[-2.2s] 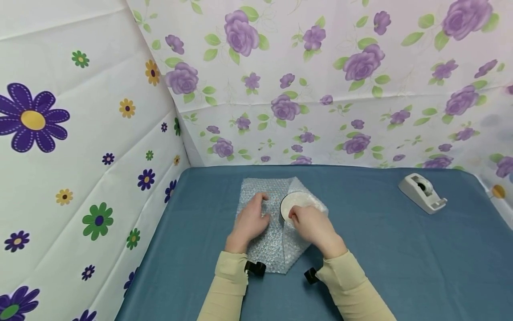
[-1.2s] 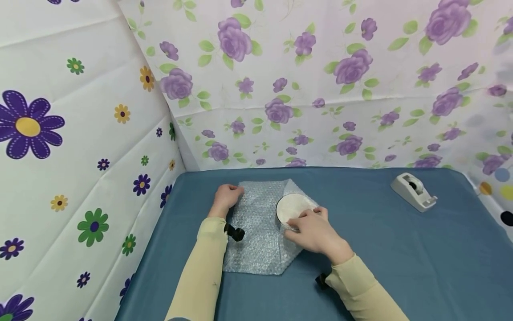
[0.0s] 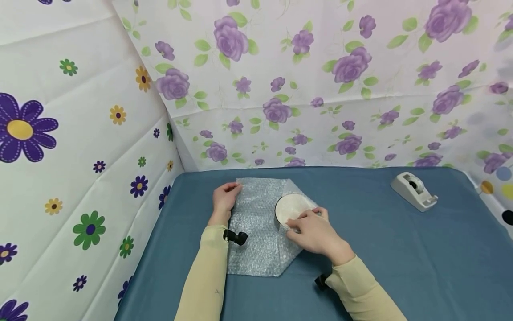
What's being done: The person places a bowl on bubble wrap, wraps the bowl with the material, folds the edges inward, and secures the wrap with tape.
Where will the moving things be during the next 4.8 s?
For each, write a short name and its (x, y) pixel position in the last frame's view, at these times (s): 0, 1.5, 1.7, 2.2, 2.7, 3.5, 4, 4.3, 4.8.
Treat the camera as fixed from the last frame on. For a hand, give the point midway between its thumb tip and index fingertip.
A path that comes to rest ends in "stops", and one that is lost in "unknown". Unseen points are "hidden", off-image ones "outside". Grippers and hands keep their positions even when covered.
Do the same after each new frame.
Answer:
bubble wrap sheet: (264, 227) (266, 228) (269, 230) (273, 232) (276, 232) (279, 232) (282, 233) stops
left hand: (238, 184) (250, 189) (261, 195) (276, 202) (283, 204) (284, 208) (285, 213) stops
right hand: (284, 225) (284, 226) (284, 225) (284, 225) (285, 227) (286, 229) (291, 228) (297, 215) (294, 213)

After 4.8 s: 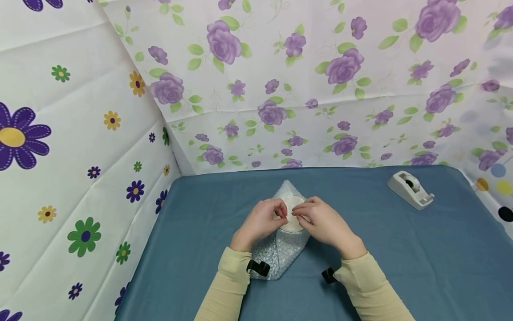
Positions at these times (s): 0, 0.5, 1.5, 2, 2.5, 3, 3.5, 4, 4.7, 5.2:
bubble wrap sheet: (281, 235) (281, 236) (282, 236) (282, 236) (272, 234) (269, 234) (269, 234) (269, 234) (272, 231) (281, 221)
left hand: (283, 218) (284, 217) (284, 214) (283, 214) (244, 238) (230, 245) (226, 260) (225, 260) (223, 245) (242, 214)

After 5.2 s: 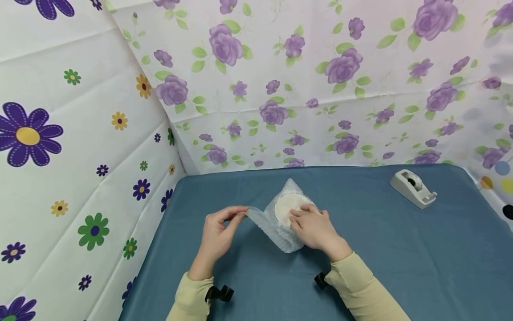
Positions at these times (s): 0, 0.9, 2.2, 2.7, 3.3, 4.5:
bubble wrap sheet: (282, 218) (285, 214) (295, 216) stops
left hand: (244, 211) (268, 205) (289, 209) (289, 210) (289, 216) (295, 225)
right hand: (287, 216) (287, 217) (300, 218) (308, 212) stops

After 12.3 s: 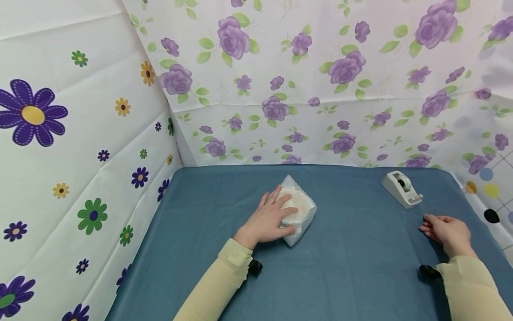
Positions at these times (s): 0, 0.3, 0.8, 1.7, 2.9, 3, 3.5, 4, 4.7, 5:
white tape dispenser: (402, 190) (402, 190) (402, 190) (404, 193) (407, 198) stops
strip of clear tape: (422, 210) (422, 209) (423, 210) (430, 209) (439, 210) (439, 211) (439, 210) (440, 212) (441, 201) (414, 197)
right hand: (419, 215) (419, 215) (420, 216) (428, 218) (437, 215) (436, 216) (438, 217) (444, 222) (443, 203) (411, 197)

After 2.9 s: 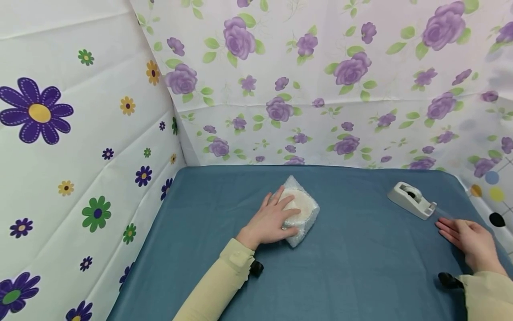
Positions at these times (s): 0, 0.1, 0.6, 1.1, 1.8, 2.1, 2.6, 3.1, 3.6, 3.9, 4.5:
strip of clear tape: (443, 213) (443, 214) (443, 213) (445, 215) (446, 204) (418, 200) (384, 200) (329, 206) (302, 208) stops
right hand: (441, 218) (440, 219) (442, 220) (448, 225) (448, 206) (416, 199) (378, 200) (329, 205) (304, 208) stops

